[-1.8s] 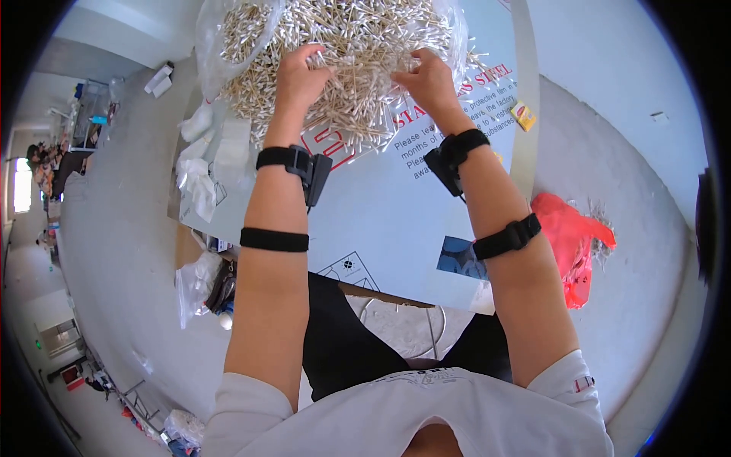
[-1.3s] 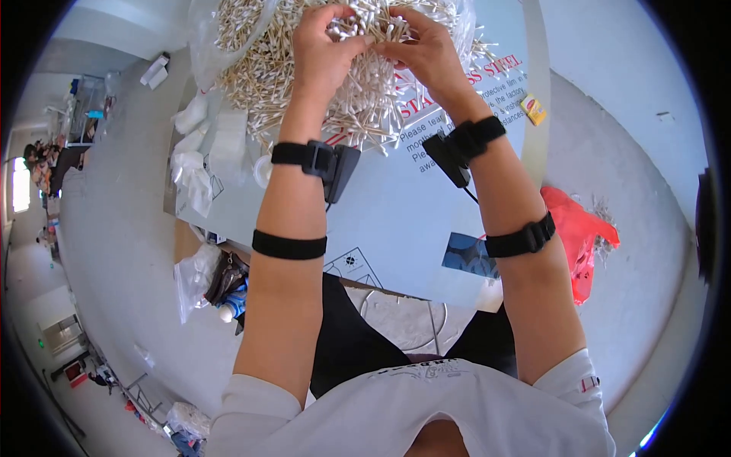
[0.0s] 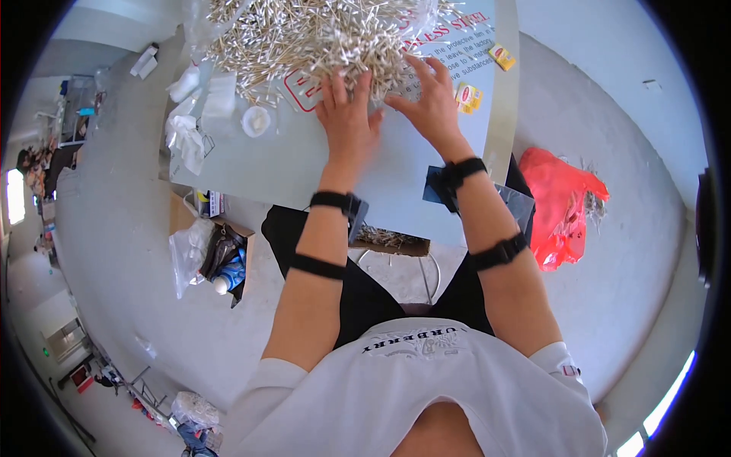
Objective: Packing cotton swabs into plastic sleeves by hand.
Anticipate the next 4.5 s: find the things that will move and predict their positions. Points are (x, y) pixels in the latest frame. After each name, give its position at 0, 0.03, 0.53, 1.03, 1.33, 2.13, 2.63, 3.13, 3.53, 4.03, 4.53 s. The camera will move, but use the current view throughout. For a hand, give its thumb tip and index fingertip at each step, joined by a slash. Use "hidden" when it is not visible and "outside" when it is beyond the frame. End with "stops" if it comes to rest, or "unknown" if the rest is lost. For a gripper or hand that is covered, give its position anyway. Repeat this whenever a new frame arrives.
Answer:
row of cotton swabs: hidden hidden hidden hidden (417, 172) (421, 172) (421, 172) (428, 175) (432, 176) (434, 186) (431, 186)
left hand: (376, 108)/(364, 71) (376, 104)/(364, 68) (345, 125)/(327, 98) (410, 170)/(406, 160) (400, 175)/(400, 162) (401, 161)/(407, 149) (365, 148)/(370, 134) (402, 172)/(406, 158) (410, 175)/(417, 160) (410, 174)/(410, 155) (371, 152)/(381, 140)
right hand: (404, 98)/(414, 70) (398, 92)/(404, 67) (430, 142)/(430, 117) (433, 120)/(433, 107) (438, 137)/(438, 135) (442, 157)/(441, 150) (420, 132)/(424, 129) (445, 148)/(445, 145) (441, 158)/(442, 152) (434, 169)/(434, 165) (393, 132)/(402, 126)

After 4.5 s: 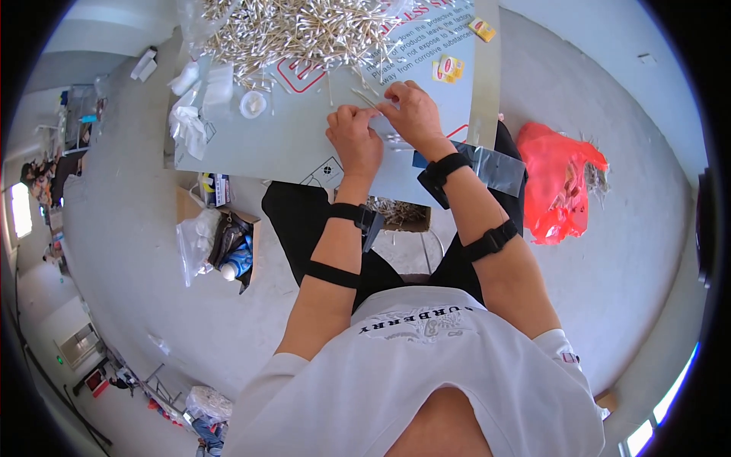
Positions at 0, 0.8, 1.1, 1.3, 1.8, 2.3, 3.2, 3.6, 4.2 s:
left hand: (361, 127)/(370, 115) (336, 72)/(349, 56) (356, 103)/(360, 97) (376, 113)/(376, 108) (374, 101)/(376, 96) (368, 103)/(371, 99) (327, 97)/(322, 86) (338, 103)/(335, 107) (374, 107)/(376, 101)
right hand: (380, 106)/(389, 100) (385, 87)/(387, 87) (399, 87)/(397, 90) (406, 89)/(404, 91) (408, 112)/(410, 108) (416, 112)/(413, 104) (370, 101)/(381, 95) (356, 93)/(358, 88) (397, 93)/(398, 94)

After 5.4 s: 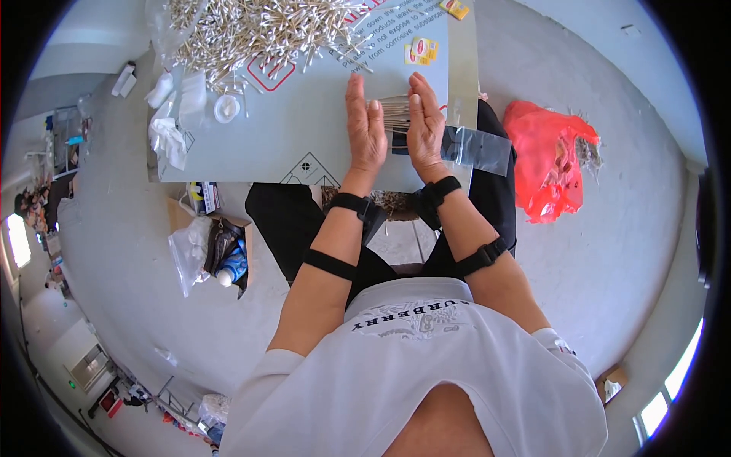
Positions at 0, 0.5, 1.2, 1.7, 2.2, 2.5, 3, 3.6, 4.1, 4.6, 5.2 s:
left hand: (378, 100)/(359, 74) (392, 140)/(386, 98) unknown
right hand: (415, 95)/(412, 80) (442, 96)/(434, 82) (428, 109)/(422, 94) (423, 110)/(423, 105) (423, 111)/(424, 109) (424, 108)/(422, 105) (424, 110)/(424, 107) (432, 105)/(430, 99) (432, 112)/(429, 101) (423, 109)/(425, 101) (426, 110)/(425, 104)

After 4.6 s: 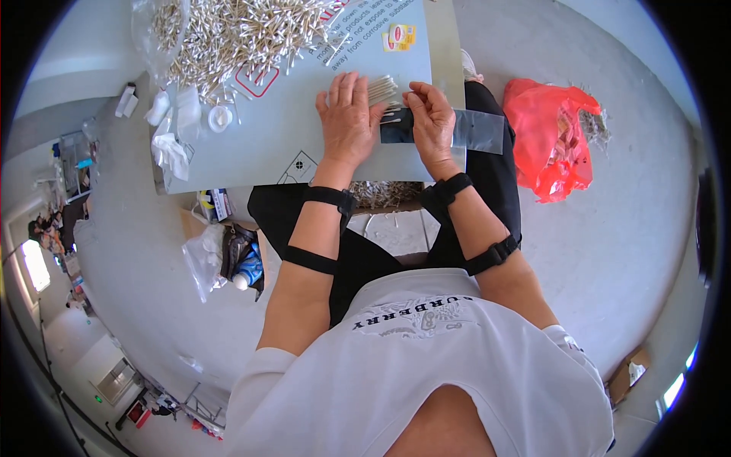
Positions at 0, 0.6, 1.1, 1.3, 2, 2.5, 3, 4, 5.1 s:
row of cotton swabs: (380, 95) (382, 98) (381, 103) (380, 106) (383, 106) (384, 107) (385, 105) (389, 107) (418, 108)
left hand: (381, 106)/(369, 82) (373, 105)/(372, 101) (367, 88)/(368, 84) (356, 92)/(342, 72) unknown
right hand: (409, 95)/(411, 87) (412, 96)/(411, 90) (424, 93)/(418, 86) (423, 86)/(415, 75) (403, 114)/(400, 109) (402, 114)/(404, 113) (407, 104)/(408, 96) (413, 114)/(407, 82) (453, 118)/(457, 119)

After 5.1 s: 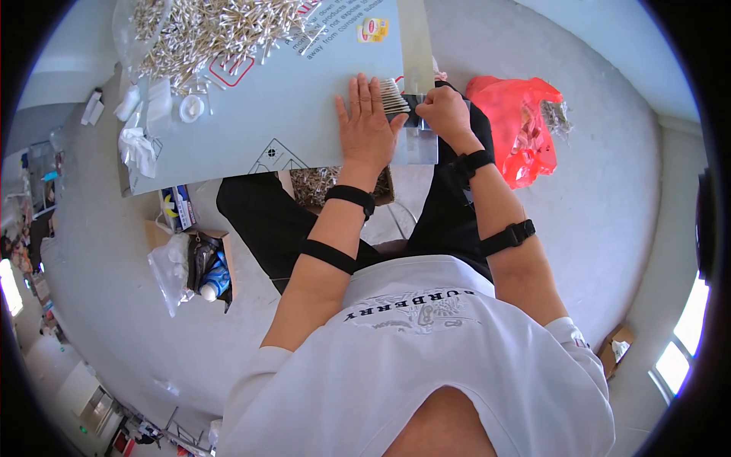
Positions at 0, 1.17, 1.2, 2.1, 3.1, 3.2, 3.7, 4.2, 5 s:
row of cotton swabs: (389, 96) (410, 110) (412, 110) (412, 111) (421, 111) (420, 110) (420, 114) (417, 118) (411, 115)
clear plastic sleeve: (439, 111) (443, 111) (444, 112) (455, 108) (454, 110) (454, 110) (446, 113) (445, 113) (439, 112)
left hand: (403, 114)/(373, 78) (387, 103)/(360, 76) (388, 101)/(363, 74) (401, 98)/(383, 73) (415, 97)/(397, 73) (413, 97)/(395, 74) (391, 101)/(380, 71) (360, 33)/(352, 21) (367, 46)/(362, 41)
right hand: (422, 107)/(427, 108) (456, 108)/(456, 108) (452, 108)/(449, 107) (435, 117)/(455, 90) (419, 129)/(421, 93) (422, 125)/(429, 89) (443, 106)/(436, 112) (438, 112)/(432, 117) (436, 110)/(430, 114)

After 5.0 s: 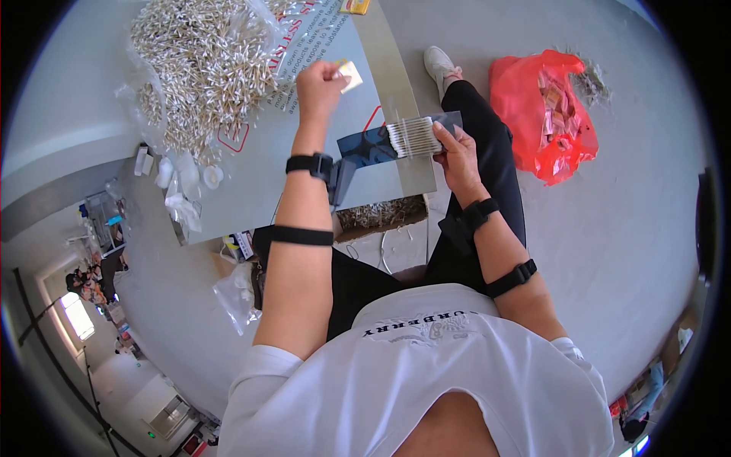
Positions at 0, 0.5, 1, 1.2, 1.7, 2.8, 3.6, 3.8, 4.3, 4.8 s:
row of cotton swabs: (412, 137) (417, 137) (419, 136) (419, 136) (423, 136) (419, 137) hidden hidden hidden (430, 132)
clear plastic sleeve: (432, 134) (438, 136) (442, 134) (443, 134) (447, 133) (434, 137) (402, 148) (392, 151) (364, 162) (364, 162)
small yellow label card: (348, 77) (398, 137) (405, 138) (411, 136) (422, 137) (419, 137) hidden hidden hidden (432, 133)
left hand: (351, 76)/(346, 73) (396, 130)/(389, 133) (391, 132)/(390, 132) (397, 128)/(396, 127) (399, 131)/(396, 121) (423, 162)/(390, 124) (285, 111)/(260, 80) (284, 100)/(261, 72) (276, 97)/(261, 66) (314, 150)/(294, 127)
right hand: (439, 125)/(434, 130) (435, 125)/(431, 128) (433, 124)/(430, 128) (432, 123)/(429, 128) (437, 117)/(432, 132) (438, 123)/(432, 128) (297, 98)/(277, 66) (290, 79)/(269, 70) (315, 102)/(303, 102) (346, 147)/(324, 141)

